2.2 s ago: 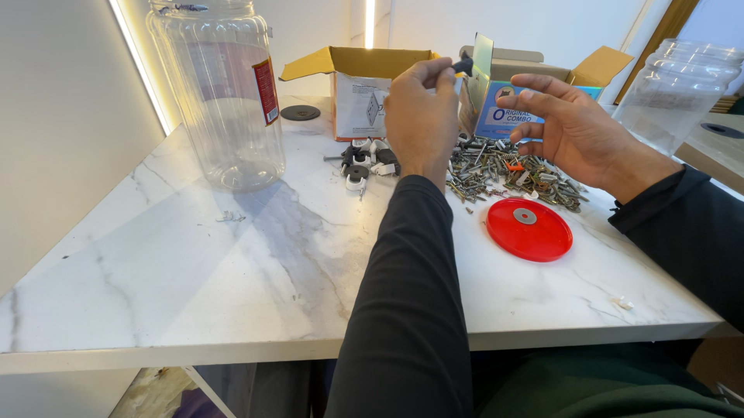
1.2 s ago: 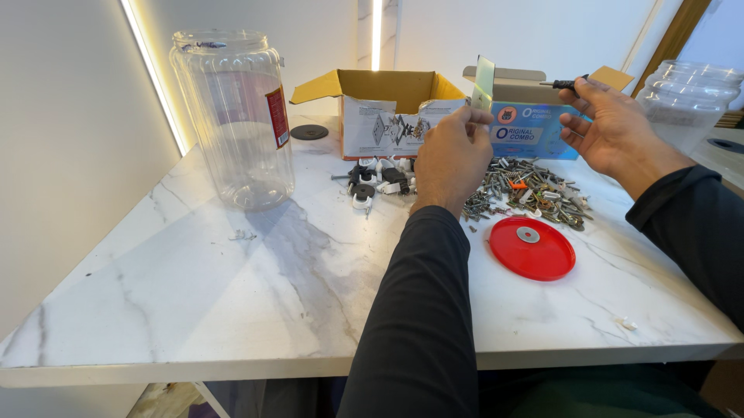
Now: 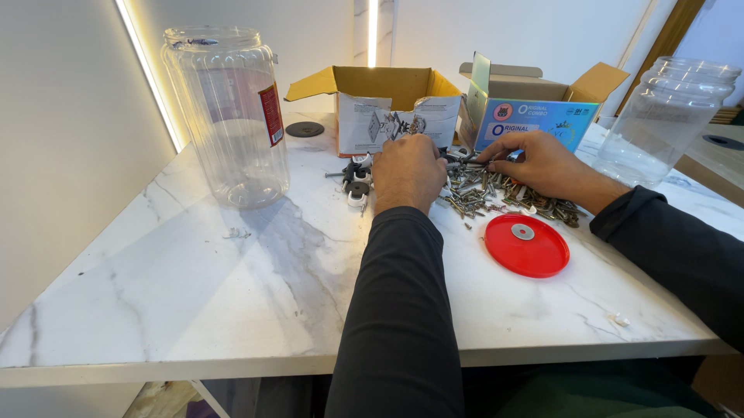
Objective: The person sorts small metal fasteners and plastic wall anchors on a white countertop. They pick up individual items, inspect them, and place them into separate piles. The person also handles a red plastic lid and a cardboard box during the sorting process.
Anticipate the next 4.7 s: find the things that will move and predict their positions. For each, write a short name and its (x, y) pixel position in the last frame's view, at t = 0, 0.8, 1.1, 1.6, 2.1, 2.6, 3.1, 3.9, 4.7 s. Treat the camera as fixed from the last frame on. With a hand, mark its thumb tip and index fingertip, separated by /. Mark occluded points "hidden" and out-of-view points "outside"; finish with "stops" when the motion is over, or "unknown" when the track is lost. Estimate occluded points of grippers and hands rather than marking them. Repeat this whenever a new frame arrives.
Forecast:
thin metal screw: hidden hidden hidden hidden hidden (465, 124) (491, 119) (505, 114) (511, 112)
small white plastic clip: hidden hidden hidden hidden hidden (449, 129) (484, 125) (446, 78) hidden
left hand: (441, 164)/(433, 161) (436, 163)/(435, 159) (453, 171)/(443, 159) (447, 171)/(443, 160) (442, 167)/(439, 164) (456, 127)/(456, 127) (486, 133)/(482, 117) (446, 87)/(437, 57) (411, 109)/(412, 97)
right hand: (491, 170)/(480, 161) (486, 175)/(473, 165) (482, 177)/(470, 170) (498, 155)/(487, 152) (495, 163)/(484, 159) (489, 160)/(482, 148) (504, 118)/(493, 122) (511, 118)/(502, 122) (512, 120)/(506, 124)

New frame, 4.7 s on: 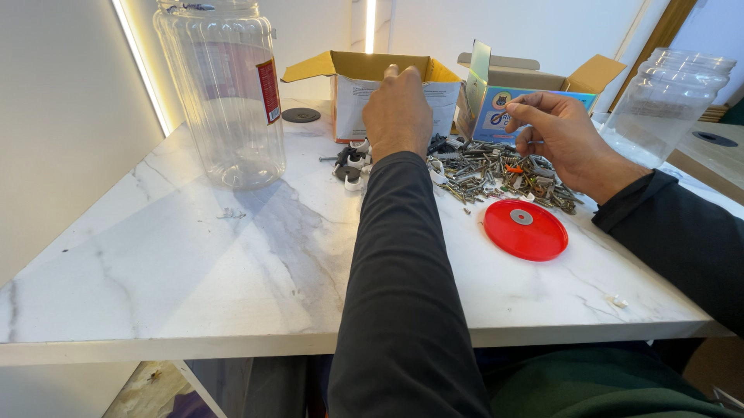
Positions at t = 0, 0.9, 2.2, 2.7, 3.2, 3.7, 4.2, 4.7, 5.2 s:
thin metal screw: (511, 101) (536, 89) hidden hidden hidden hidden hidden hidden hidden
small white plastic fastener: hidden hidden hidden hidden hidden hidden (469, 101) (409, 66) hidden
left hand: (411, 96)/(413, 84) (452, 141)/(458, 142) (442, 140)/(446, 133) (444, 154)/(438, 147) (450, 162)/(454, 155) (440, 156)/(447, 147) (472, 99)/(474, 95) (414, 88)/(415, 67) (467, 115)/(467, 84)
right hand: (512, 109)/(506, 113) (535, 91)/(542, 85) (527, 105)/(518, 101) (483, 163)/(471, 152) (499, 148)/(488, 140) (505, 149)/(498, 136) (499, 131)/(497, 122) (492, 149)/(489, 141) (500, 114)/(496, 99)

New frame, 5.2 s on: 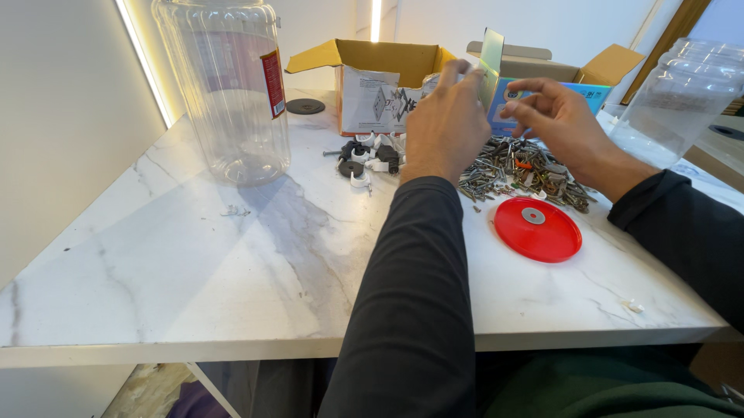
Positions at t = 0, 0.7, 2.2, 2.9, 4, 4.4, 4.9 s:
left hand: (476, 109)/(477, 76) (518, 102)/(522, 88) (505, 179)/(498, 170) (468, 149)/(475, 144) (461, 167)/(465, 155) (469, 169)/(475, 161) (465, 166)/(467, 158)
right hand: (511, 107)/(506, 91) (570, 67)/(568, 64) (515, 177)/(507, 164) (507, 166)/(502, 161) (490, 183)/(480, 179) (493, 176)/(482, 170) (490, 180)/(483, 172)

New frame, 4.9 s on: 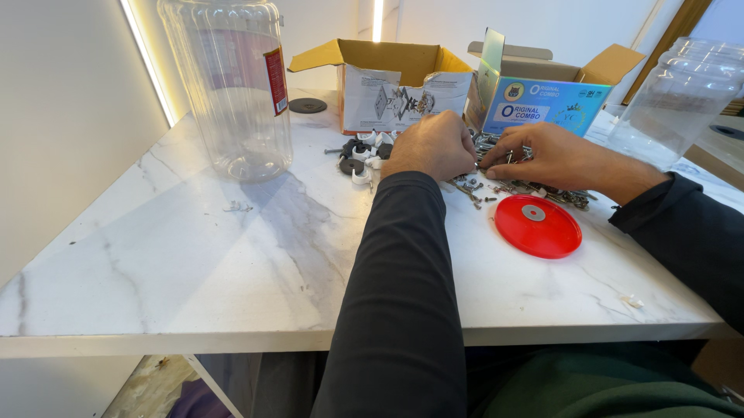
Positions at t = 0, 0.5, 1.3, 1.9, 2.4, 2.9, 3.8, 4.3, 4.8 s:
red plastic lid: (538, 225) (538, 227) (518, 209) (512, 206) (512, 206) (503, 200) (525, 220) stops
large metal washer: (532, 212) (534, 215) (508, 196) (501, 191) (500, 188) (494, 189) (519, 222) stops
left hand: (467, 165)/(469, 156) (533, 223)/(499, 193) (507, 198)/(500, 182) (498, 187)/(496, 177) (494, 180)/(493, 173) (488, 179)/(495, 172) (479, 174)/(488, 161) (477, 193)/(472, 165) (502, 177)/(473, 148)
right hand: (492, 179)/(485, 170) (505, 174)/(499, 161) (498, 155)/(495, 153) (524, 142)/(526, 138) (523, 164)/(515, 152) (520, 188)/(511, 164) (512, 180)/(509, 169) (520, 193)/(510, 188) (506, 181)/(506, 175)

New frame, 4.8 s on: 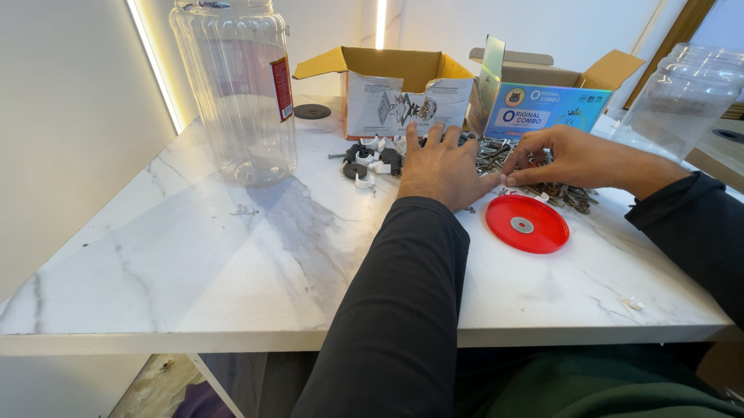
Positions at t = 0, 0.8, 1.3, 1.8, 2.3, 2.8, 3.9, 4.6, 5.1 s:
left hand: (503, 181)/(474, 153) (429, 143)/(436, 138) (453, 173)/(458, 171) (449, 172)/(454, 171) (450, 174)/(454, 173) (444, 165)/(448, 165) (479, 185)/(491, 184) (477, 177)/(490, 169) (469, 164)/(471, 167)
right hand: (507, 185)/(507, 179) (494, 180)/(476, 181) (498, 173)/(476, 178) (502, 171)/(480, 180) (506, 166)/(488, 177) (517, 160)/(500, 173) (556, 159)/(522, 171) (557, 153)/(523, 164) (568, 153)/(539, 168)

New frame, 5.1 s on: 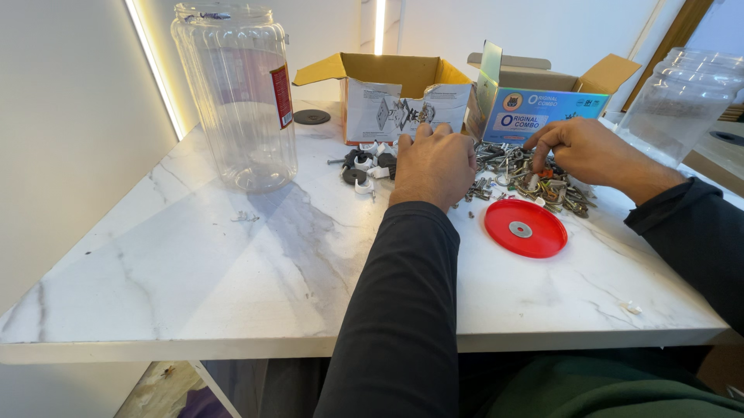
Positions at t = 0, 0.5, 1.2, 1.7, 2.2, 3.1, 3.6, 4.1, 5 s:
left hand: (468, 167)/(470, 170) (418, 111)/(433, 106) (428, 126)/(435, 129) (430, 156)/(432, 147) (423, 154)/(421, 149) (410, 155)/(422, 151) (415, 150)/(413, 148) (412, 156)/(402, 148) (411, 148)/(404, 143)
right hand: (565, 156)/(537, 171) (511, 175)/(485, 192) (516, 174)/(482, 191) (507, 176)/(473, 189) (512, 160)/(492, 174) (480, 189)/(475, 186) (464, 196)/(453, 185) (451, 190)/(436, 186) (447, 192)/(434, 186)

